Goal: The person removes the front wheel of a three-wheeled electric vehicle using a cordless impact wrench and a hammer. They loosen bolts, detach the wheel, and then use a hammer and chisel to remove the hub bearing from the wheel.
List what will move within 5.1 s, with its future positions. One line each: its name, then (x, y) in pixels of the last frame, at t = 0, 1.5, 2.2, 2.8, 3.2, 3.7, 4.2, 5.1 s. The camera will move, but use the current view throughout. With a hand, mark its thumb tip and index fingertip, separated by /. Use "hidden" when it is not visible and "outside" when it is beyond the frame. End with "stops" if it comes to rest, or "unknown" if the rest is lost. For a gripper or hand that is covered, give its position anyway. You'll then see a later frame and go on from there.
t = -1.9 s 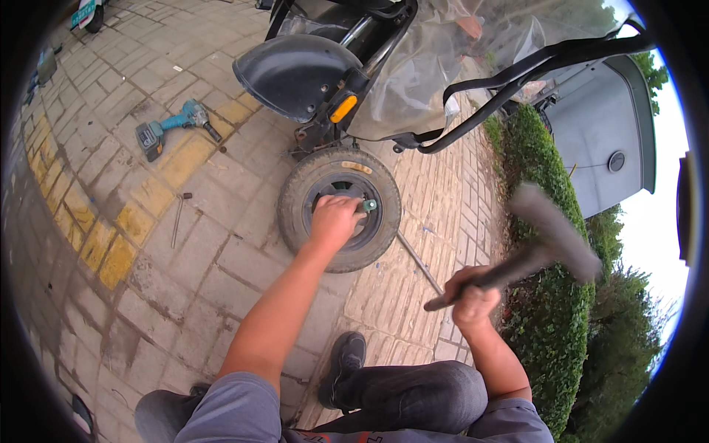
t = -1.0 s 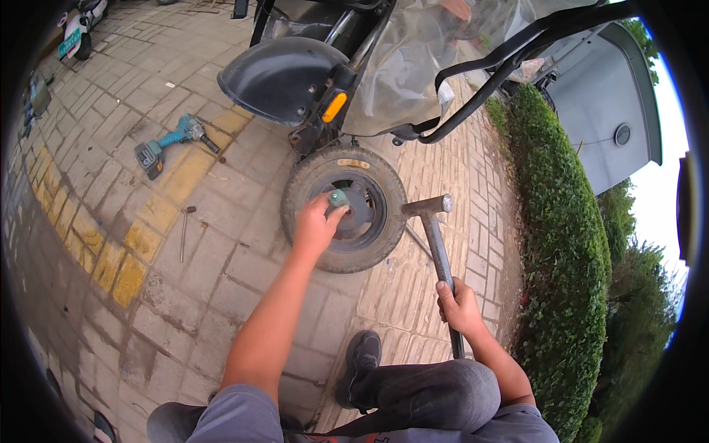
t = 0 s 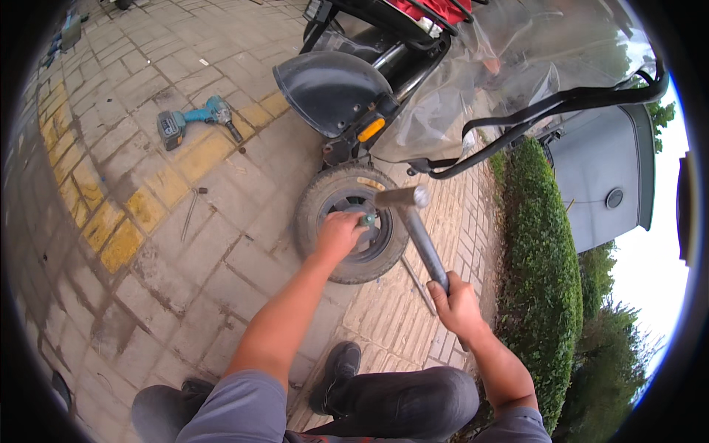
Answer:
steel hammer: (421, 238) (431, 281) (472, 266) (431, 264) (427, 311) (406, 331) stops
green-handled screwdriver: (366, 220) (391, 241) (373, 224) (377, 235) (335, 215) (262, 302) (274, 318) (274, 318)
wheel with tire: (352, 224) (352, 224) (352, 224) (352, 224) (352, 224) (355, 227) (369, 240) (347, 308)
left hand: (367, 228)/(364, 216) (381, 244)/(384, 231) (369, 234)/(367, 221) (368, 240)/(369, 226) (305, 212)/(303, 212) (254, 301)/(241, 295) (242, 238)/(234, 246) (287, 290)/(263, 286)
right hand: (433, 284)/(446, 287) (414, 322)/(419, 325) (440, 306)/(441, 313) (429, 307)/(440, 313) (414, 323)/(415, 334) (411, 208)/(400, 213) (396, 267)/(414, 237) (409, 296)/(403, 285)

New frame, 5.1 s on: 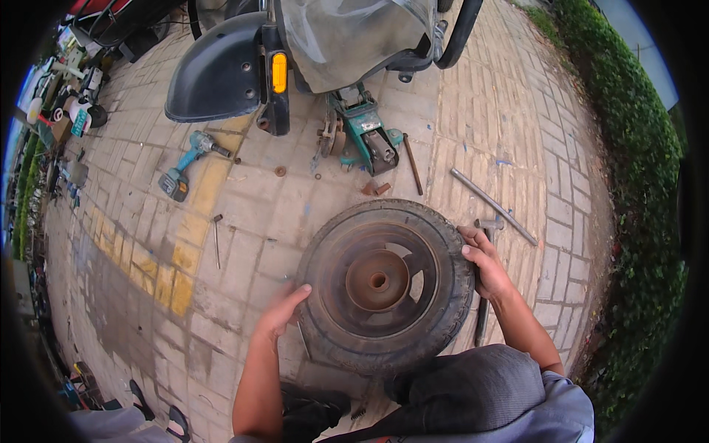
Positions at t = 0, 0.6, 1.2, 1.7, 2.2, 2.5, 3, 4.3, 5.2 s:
steel hammer: (483, 301) (483, 301) (483, 301) (483, 301) (483, 301) (483, 301) (490, 266) (474, 285) (472, 277)
green-handled screwdriver: (304, 341) (304, 341) (304, 341) (304, 341) (304, 341) (290, 306) (320, 228) (385, 239) (382, 246)
wheel with tire: (383, 286) (362, 257) (370, 202) (374, 186) (372, 188) stops
left hand: (308, 286)/(298, 282) (292, 261)/(273, 242) (305, 200)/(291, 190) (311, 192)/(293, 181) (288, 266)/(267, 259) (296, 289)/(280, 286) (343, 235)/(331, 210) (393, 232)/(392, 208) (391, 230)/(393, 210)
right hand: (461, 251)/(456, 231) (443, 241)/(444, 225) (438, 199)/(452, 180) (447, 172)/(452, 160) (445, 182)/(458, 168) (461, 197)/(467, 190) (484, 284)/(495, 286) (455, 326)/(453, 332) (456, 327)/(456, 333)

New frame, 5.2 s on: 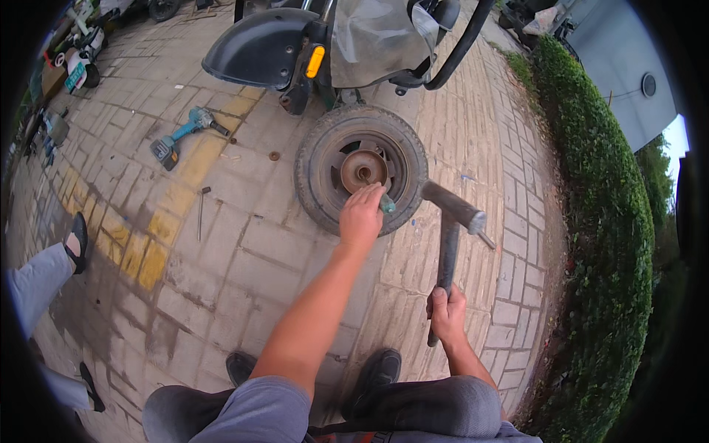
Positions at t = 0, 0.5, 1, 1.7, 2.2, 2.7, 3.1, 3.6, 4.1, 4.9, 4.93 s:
steel hammer: (449, 246) (451, 255) (514, 264) (442, 253) (562, 300) (441, 226) (512, 220) (454, 231) (424, 236) (513, 277) (470, 247)
green-handled screwdriver: (385, 203) (377, 194) (387, 188) (389, 181) (387, 176) (384, 172) (396, 181) (387, 178) (387, 177) (390, 178) (394, 178)
left hand: (378, 211)/(382, 192) (378, 199)/(379, 181) (387, 194)/(387, 176) (383, 188)/(385, 169) (386, 182)/(386, 166) (389, 181)/(381, 167) (394, 186)/(391, 170) (383, 186)/(382, 170) stops
right hand: (437, 291)/(434, 302) (435, 294)/(433, 300) (465, 302)/(453, 292) (424, 290)/(426, 299) (494, 318)/(476, 290) (429, 271)/(429, 284) (472, 278)/(456, 278) (438, 273)/(434, 288) (420, 269)/(423, 280) (448, 289)/(437, 291) (434, 284)/(429, 290)

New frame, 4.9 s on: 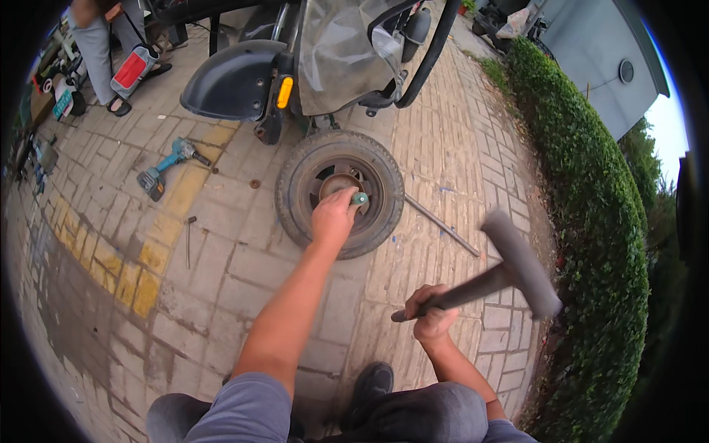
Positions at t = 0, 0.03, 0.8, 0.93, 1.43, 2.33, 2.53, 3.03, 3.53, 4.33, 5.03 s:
steel hammer: (485, 284) (440, 258) (450, 253) (429, 263) (385, 251) (383, 250) (386, 252) (394, 245) (407, 254) (438, 284) (438, 284)
green-handled screwdriver: (359, 198) (363, 198) (349, 198) (354, 200) (350, 197) (343, 197) (349, 198) (357, 197) (344, 197) (330, 346) (330, 346)
wheel with tire: (339, 194) (339, 194) (339, 194) (339, 194) (339, 194) (339, 194) (339, 194) (339, 194) (339, 194) (338, 195) (233, 254)
left hand: (356, 206)/(355, 190) (359, 205)/(358, 190) (354, 204)/(349, 189) (354, 204)/(351, 190) (354, 203)/(351, 188) (348, 208)/(347, 191) (351, 205)/(348, 189) (358, 203)/(355, 188) (348, 203)/(341, 187) (324, 326)/(312, 318) (173, 244)/(169, 250)
right hand: (423, 300)/(415, 302) (411, 297)/(408, 302) (419, 297)/(412, 301) (401, 293)/(400, 300) (385, 286)/(393, 294) (384, 290)/(392, 299) (386, 288)/(391, 295) (390, 281)/(399, 292) (399, 290)/(404, 299) (395, 164)/(399, 166) (294, 310)/(288, 277)

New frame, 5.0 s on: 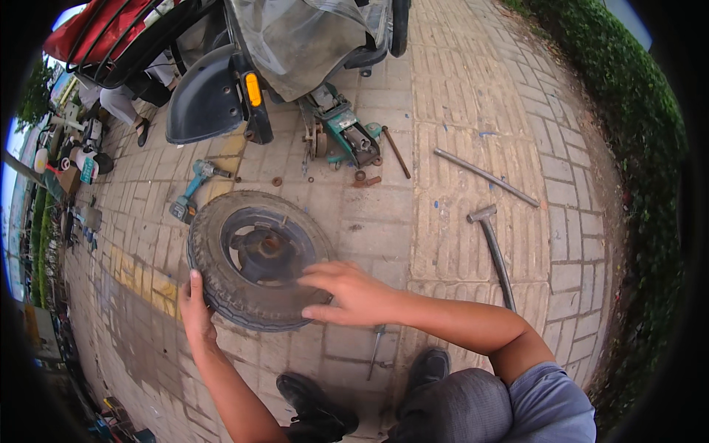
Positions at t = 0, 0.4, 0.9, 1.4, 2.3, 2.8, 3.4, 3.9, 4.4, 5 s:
wheel with tire: (264, 259) (274, 288) (278, 287) (279, 285) (280, 284) (283, 285) (278, 283) (277, 282) (279, 284) (278, 288)
rusty brown bearing: (277, 182) (277, 182) (277, 182) (277, 182) (277, 182) (277, 182) (277, 182) (277, 187) (317, 214) (386, 270)
dark metal bearing: hidden (376, 161) (376, 161) (378, 167) (352, 280) stops
rusty spacer sleeve: (373, 181) (373, 181) (373, 181) (373, 181) (383, 172) stops
left hand: (193, 269)/(200, 272) (210, 314)/(201, 317) (329, 280)/(309, 264) (334, 286)/(313, 269) (331, 284)/(311, 266) (332, 282)/(311, 265) (335, 285)/(313, 267) (343, 283)/(320, 266) (335, 285)/(312, 267) (329, 283)/(308, 267)
right hand: (308, 317)/(301, 282) (368, 301)/(370, 285) (404, 216)/(408, 208) (381, 170)/(388, 160) (374, 184)/(373, 170) (371, 193)/(369, 178) (308, 209)/(303, 197) (280, 191)/(277, 187) (327, 225)/(320, 210) (382, 227)/(381, 215)

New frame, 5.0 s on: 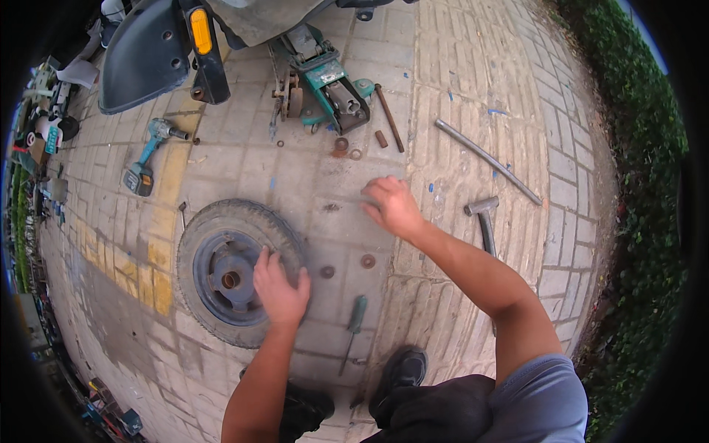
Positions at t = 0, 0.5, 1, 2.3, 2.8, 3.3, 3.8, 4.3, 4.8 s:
rusty brown bearing: (368, 261) (368, 261) (368, 261) (343, 276) (327, 269) (331, 264) (332, 273) stops
dark rusty bushing ring: (341, 144) (341, 144) (344, 143) (350, 216) stops
rusty spacer sleeve: (381, 138) (346, 183) (345, 209) stops
right hand: (367, 208)/(367, 194) (354, 194)/(353, 183) (345, 151)/(353, 140) (351, 283)/(343, 267) (332, 279)/(327, 263) (333, 281)/(326, 262) (357, 251)/(326, 283) (357, 255)/(331, 285) (354, 258)/(331, 287)

